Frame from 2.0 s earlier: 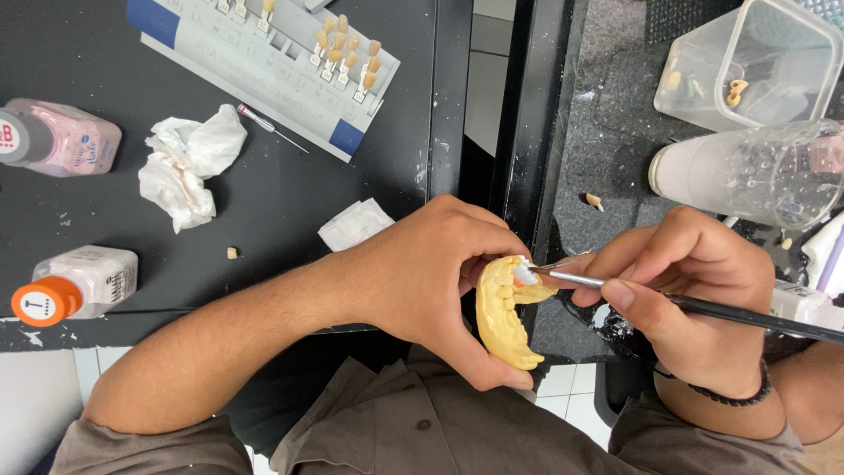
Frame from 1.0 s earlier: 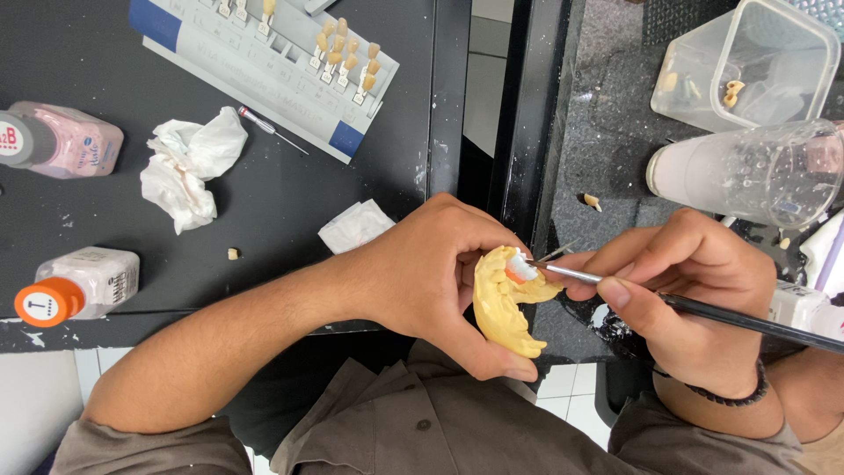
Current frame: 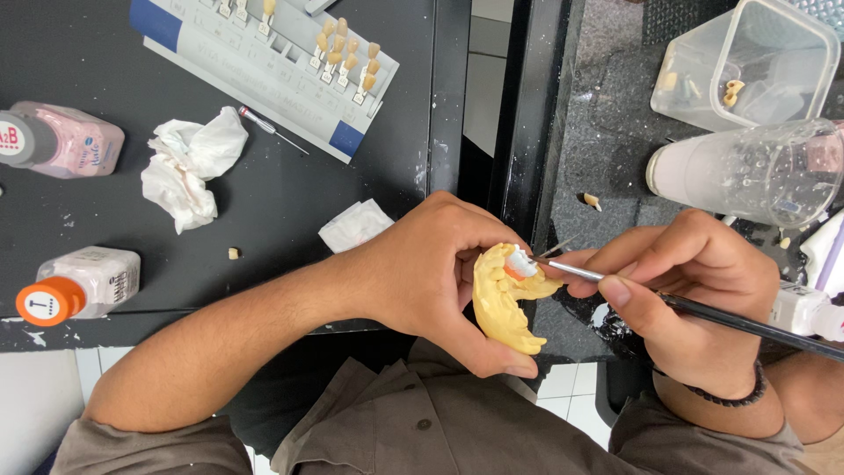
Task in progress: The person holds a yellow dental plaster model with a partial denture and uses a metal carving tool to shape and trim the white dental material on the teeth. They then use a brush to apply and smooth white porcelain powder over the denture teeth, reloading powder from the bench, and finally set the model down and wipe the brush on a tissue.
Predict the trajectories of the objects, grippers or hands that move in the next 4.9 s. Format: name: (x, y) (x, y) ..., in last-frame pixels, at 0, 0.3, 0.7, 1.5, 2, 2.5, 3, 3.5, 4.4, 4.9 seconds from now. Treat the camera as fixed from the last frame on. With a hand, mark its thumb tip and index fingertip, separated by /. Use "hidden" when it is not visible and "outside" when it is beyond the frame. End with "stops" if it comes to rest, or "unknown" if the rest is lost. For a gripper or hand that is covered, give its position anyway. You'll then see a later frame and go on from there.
yellow dental plaster model: (501, 296) (501, 294) (505, 275) (508, 234) (497, 201) (470, 164) (472, 160) (473, 160) (474, 162) (489, 213)
black-handled brush: (702, 310) (702, 310) (730, 300) (729, 316) (799, 327) (786, 329) (781, 322) (779, 329) (776, 320) (775, 349)
left hand: (512, 373)/(511, 300) (512, 371)/(508, 300) (513, 358)/(542, 256) (529, 280)/(525, 165) (530, 251)/(502, 139) (516, 206)/(484, 113) (514, 208)/(484, 109) (513, 209)/(488, 99) (516, 213)/(492, 101) (515, 287)/(524, 165)
right hand: (614, 272)/(633, 287) (612, 272)/(633, 287) (661, 256)/(684, 258) (665, 277)/(702, 269) (745, 307)/(784, 296) (774, 306)/(751, 309) (758, 292)/(740, 299) (763, 302)/(744, 305) (758, 294)/(736, 302) (718, 310)/(744, 300)

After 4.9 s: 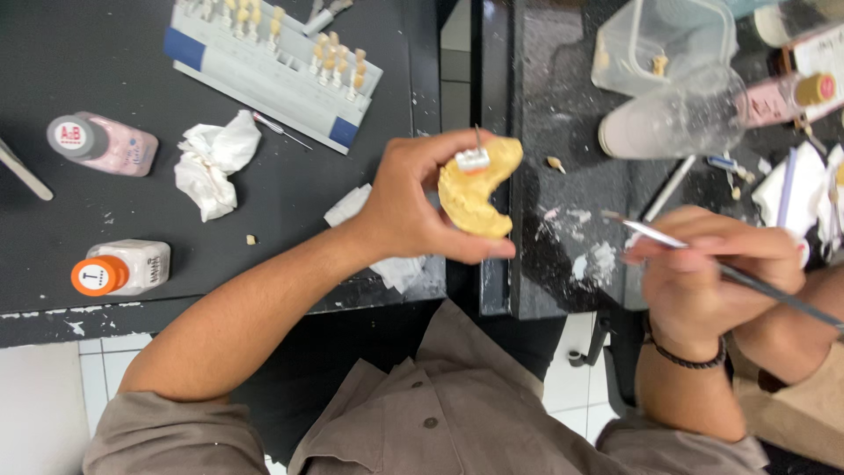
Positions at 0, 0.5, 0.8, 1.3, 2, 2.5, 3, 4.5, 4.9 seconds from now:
yellow dental plaster model: (472, 186) (481, 206) (485, 211) (485, 211) (486, 213) (485, 212) (486, 213) (479, 184) (417, 92)
black-handled brush: (738, 274) (603, 252) (599, 256) (595, 258) (612, 253) (609, 254) (618, 254) hidden (765, 127)
left hand: (503, 249)/(498, 141) (515, 267)/(505, 181) (522, 274)/(501, 172) (522, 274)/(504, 172) (525, 276)/(503, 169) (524, 276)/(504, 167) (525, 281)/(506, 165) (520, 249)/(496, 142) (470, 134)/(428, 51)
right hand: (684, 247)/(706, 238) (532, 215)/(558, 199) (528, 221)/(556, 204) (525, 228)/(552, 207) (546, 212)/(567, 201) (543, 212)/(562, 202) (551, 214)/(576, 205) (712, 218)/(706, 197) (720, 160)/(733, 137)

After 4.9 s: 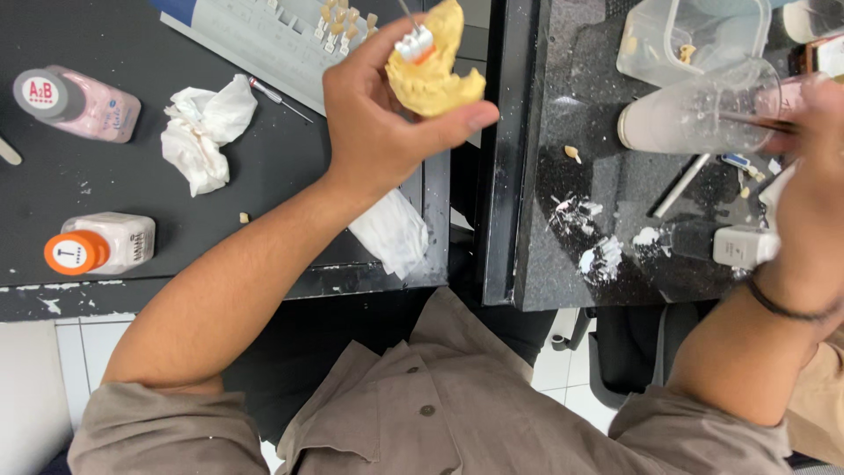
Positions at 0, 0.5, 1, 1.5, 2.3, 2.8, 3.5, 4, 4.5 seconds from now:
yellow dental plaster model: (429, 66) (395, 18) (416, 27) (470, 104) (499, 151) (505, 151) stops
black-handled brush: (785, 127) (465, 292) (430, 291) (716, 185) (633, 251) stops
left hand: (482, 116)/(442, 22) (447, 27)/(416, 9) (471, 53)/(434, 17) (520, 178)/(480, 62) (533, 206)/(503, 77) (512, 189)/(510, 84) (515, 188)/(520, 81) (511, 181)/(521, 84) (508, 187)/(519, 84)
right hand: (734, 159)/(750, 135) (456, 305)/(457, 285) (427, 298)/(416, 279) (680, 208)/(687, 177) (573, 215)/(599, 202) (572, 230)/(589, 199) (570, 221)/(591, 199) (563, 205)/(590, 197) (561, 206)/(590, 200)

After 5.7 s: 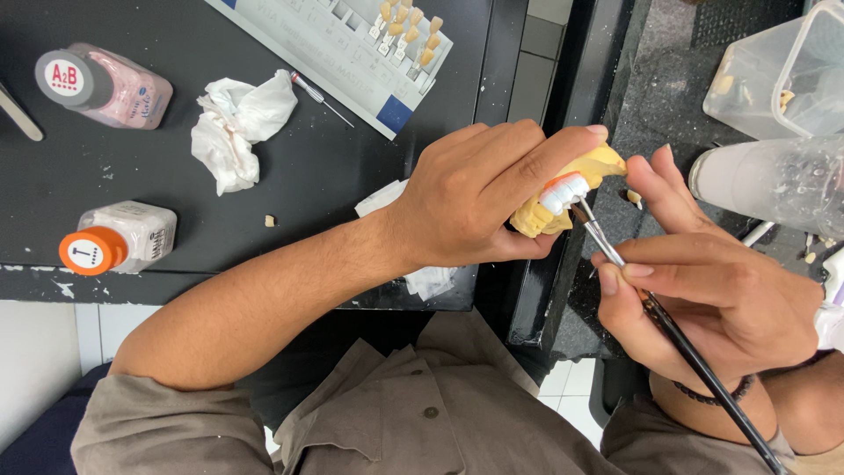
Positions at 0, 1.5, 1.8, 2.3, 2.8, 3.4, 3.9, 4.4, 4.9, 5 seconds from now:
yellow dental plaster model: (561, 193) (561, 190) (553, 195) (545, 226) (550, 222) (551, 225) (551, 225) (563, 218) (570, 196) (570, 195)
black-handled brush: (674, 332) (666, 330) (673, 329) (678, 325) (684, 312) (636, 321) (631, 321) (726, 337) (717, 327) (716, 326)
left hand: (550, 220)/(594, 128) (551, 197)/(594, 129) (551, 246)/(585, 131) (567, 309)/(583, 192) (576, 299)/(581, 188) (559, 303)/(588, 195) (560, 304)/(587, 189) (574, 298)/(615, 155) (561, 261)/(599, 135) (561, 260)/(602, 131)
right hand: (603, 251)/(640, 261) (598, 253)/(635, 263) (612, 260)/(650, 265) (613, 265)/(647, 254) (614, 250)/(644, 228) (585, 267)/(624, 263) (575, 273)/(616, 266) (658, 282)/(705, 265) (650, 256)/(695, 263) (651, 254)/(696, 261)

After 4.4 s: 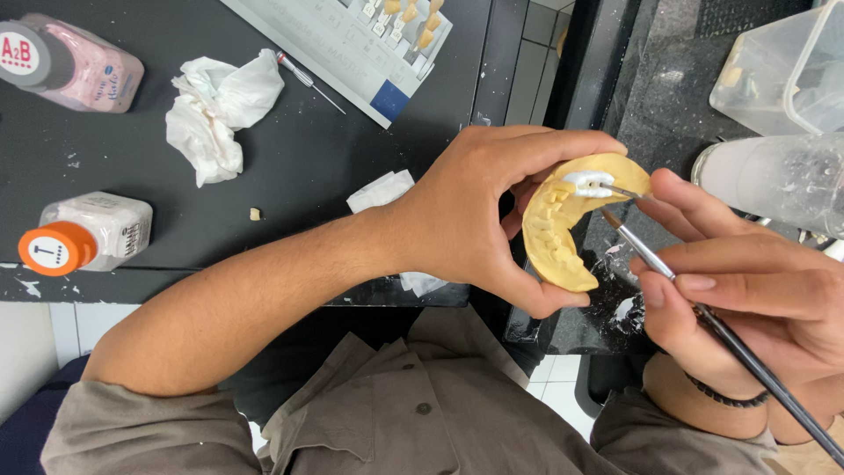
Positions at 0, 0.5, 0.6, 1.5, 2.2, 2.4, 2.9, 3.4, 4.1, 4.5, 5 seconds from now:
yellow dental plaster model: (564, 214) (571, 190) (572, 189) (570, 190) (569, 193) (568, 191) (570, 192) (570, 192) (569, 192) (568, 192) (559, 223)
black-handled brush: (725, 335) (717, 325) (715, 324) (709, 325) (707, 324) (704, 326) (705, 326) (699, 329) (703, 333) (707, 333) (683, 322)
left hand: (573, 295)/(620, 149) (559, 256)/(605, 127) (559, 255)/(609, 124) (560, 255)/(606, 130) (555, 252)/(609, 130) (554, 250)/(611, 125) (553, 239)/(613, 132) (550, 239)/(609, 132) (553, 240)/(610, 132) (559, 247)/(613, 130) (573, 305)/(598, 188)
right hand: (657, 278)/(707, 263) (650, 253)/(696, 260) (651, 251)/(697, 258) (643, 255)/(694, 255) (644, 258)/(693, 255) (636, 259)/(686, 258) (645, 263)/(694, 260) (636, 265)/(684, 259) (635, 265)/(680, 260) (643, 265)/(689, 259) (624, 271)/(674, 254)

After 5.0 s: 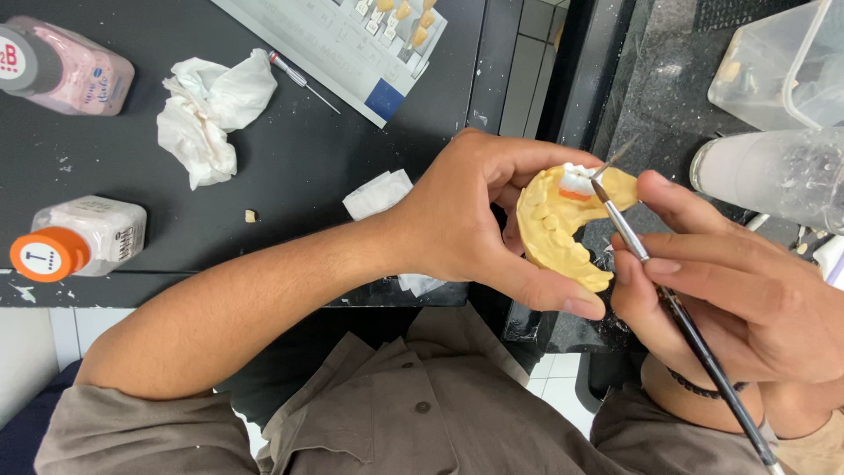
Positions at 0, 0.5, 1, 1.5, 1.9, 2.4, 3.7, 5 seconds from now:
yellow dental plaster model: (558, 222) (558, 223) (559, 221) (557, 221) (558, 220) (552, 207) (553, 190) (553, 191)
black-handled brush: (683, 321) (660, 319) (659, 318) (654, 320) (660, 321) (723, 321) (731, 301) (723, 300)
left hand: (572, 305)/(596, 187) (571, 300)/(594, 186) (572, 298)/(596, 187) (574, 298)/(600, 184) (571, 296)/(594, 189) (568, 291)/(608, 166) (555, 263)/(610, 136) (552, 266)/(614, 132)
right hand: (623, 269)/(673, 252) (599, 265)/(645, 249) (596, 268)/(643, 249) (590, 263)/(640, 249) (598, 262)/(643, 250) (655, 244)/(675, 238) (648, 222)/(688, 240) (644, 221)/(684, 241)

